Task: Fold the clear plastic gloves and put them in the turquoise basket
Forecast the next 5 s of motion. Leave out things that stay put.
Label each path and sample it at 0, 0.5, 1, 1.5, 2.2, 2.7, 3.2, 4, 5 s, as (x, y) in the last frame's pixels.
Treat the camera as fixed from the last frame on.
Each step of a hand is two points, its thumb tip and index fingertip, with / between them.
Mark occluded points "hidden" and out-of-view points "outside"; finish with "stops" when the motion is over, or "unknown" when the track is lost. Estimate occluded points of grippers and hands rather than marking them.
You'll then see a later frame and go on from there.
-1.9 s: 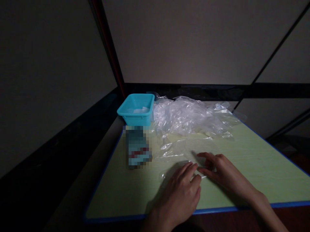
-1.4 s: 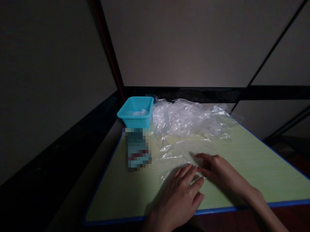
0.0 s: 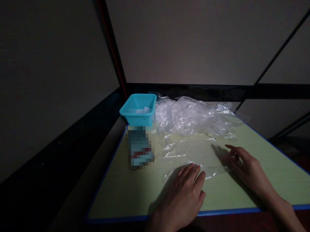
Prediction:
left hand: (206, 192)/(207, 175) (206, 192)/(207, 179) (205, 192)/(208, 178) (207, 191)/(206, 182) stops
right hand: (226, 157)/(224, 148) (211, 198)/(206, 171) (207, 209)/(202, 173) (207, 210)/(202, 173) (211, 211)/(206, 173) (235, 196)/(231, 168) (204, 196)/(202, 162) (196, 197)/(193, 163) (212, 189)/(207, 161)

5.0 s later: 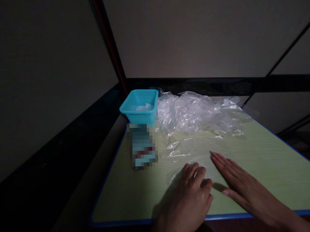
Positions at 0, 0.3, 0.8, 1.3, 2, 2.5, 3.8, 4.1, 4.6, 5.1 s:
clear plastic glove: (200, 157) (199, 157) (200, 157) (200, 158) (199, 158) (200, 158) (201, 158) (201, 158) (203, 158) (205, 164)
left hand: (215, 197)/(212, 184) (216, 197)/(213, 184) (216, 197)/(213, 183) (215, 197)/(213, 183) (214, 195)/(213, 183) (213, 195)/(213, 183) (208, 187)/(211, 183) (203, 184)/(213, 174) (196, 179)/(203, 167) (197, 178)/(198, 161)
right hand: (219, 189)/(214, 161) (228, 183)/(224, 157) (228, 183)/(224, 157) (228, 183)/(224, 157) (228, 183)/(223, 157) (227, 182)/(223, 157) (234, 181)/(228, 157) (234, 180)/(227, 157) (240, 184)/(233, 160) (250, 201)/(243, 174)

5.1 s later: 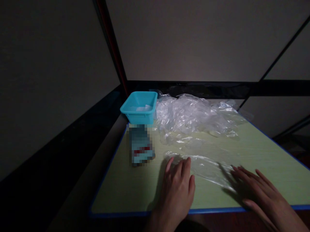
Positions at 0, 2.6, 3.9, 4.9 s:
clear plastic glove: (200, 162) (194, 179) stops
left hand: (191, 175)/(193, 159) (183, 207)/(191, 215) (181, 208)/(189, 213) (179, 209)/(186, 213)
right hand: (241, 198)/(234, 172) (239, 224)/(222, 200) (228, 193)/(210, 183) (210, 162)/(199, 152)

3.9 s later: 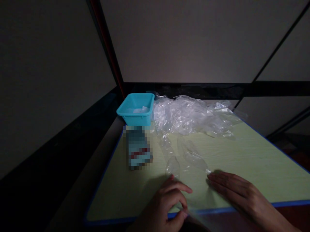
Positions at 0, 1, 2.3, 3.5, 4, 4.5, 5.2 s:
clear plastic glove: (191, 179) (193, 179) (194, 181) (194, 185) stops
left hand: (179, 211)/(187, 216) (178, 212)/(185, 215) (179, 206)/(182, 211) (171, 213)/(185, 182) (168, 203)/(181, 193) (175, 198)/(183, 191) (175, 195)/(180, 193)
right hand: (225, 193)/(208, 184) (207, 163)/(197, 153) (233, 222)/(217, 181) (220, 203)/(204, 191) (223, 202)/(206, 190) (229, 194)/(209, 183) (226, 189)/(209, 183)

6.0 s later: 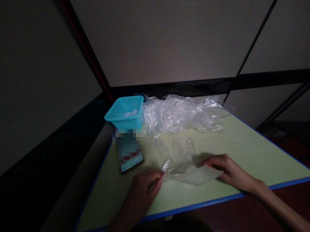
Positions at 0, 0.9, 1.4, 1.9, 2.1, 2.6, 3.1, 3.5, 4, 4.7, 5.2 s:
clear plastic glove: (185, 166) (179, 158) (180, 160) stops
left hand: (162, 179)/(167, 183) (161, 169)/(152, 153) (162, 171)/(152, 151) (162, 156)/(153, 140) (161, 158)/(154, 140) (162, 158)/(154, 138) (166, 157)/(159, 142) (168, 157)/(165, 145) (168, 157)/(164, 147) (171, 158)/(166, 151) (172, 159)/(166, 152)
right hand: (206, 168)/(200, 169) (196, 155)/(192, 147) (198, 158)/(194, 148) stops

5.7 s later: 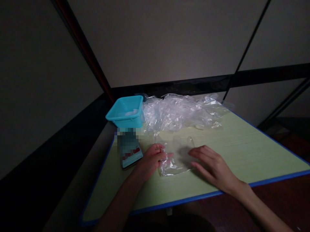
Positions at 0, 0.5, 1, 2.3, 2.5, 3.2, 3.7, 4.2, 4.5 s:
left hand: (168, 154)/(163, 148) (170, 153)/(163, 148) (170, 154)/(167, 150) (171, 151)/(169, 152) (171, 150)/(169, 152) (158, 158)/(152, 146) (164, 171)/(154, 155) (162, 171)/(152, 152) (160, 170)/(154, 152)
right hand: (192, 165)/(187, 159) (176, 191)/(176, 179) (179, 185)/(180, 181) (179, 181)/(177, 173) (179, 179)/(176, 169) (178, 181)/(173, 166) (178, 180)/(173, 168) (181, 179)/(174, 167) (194, 184)/(186, 161)

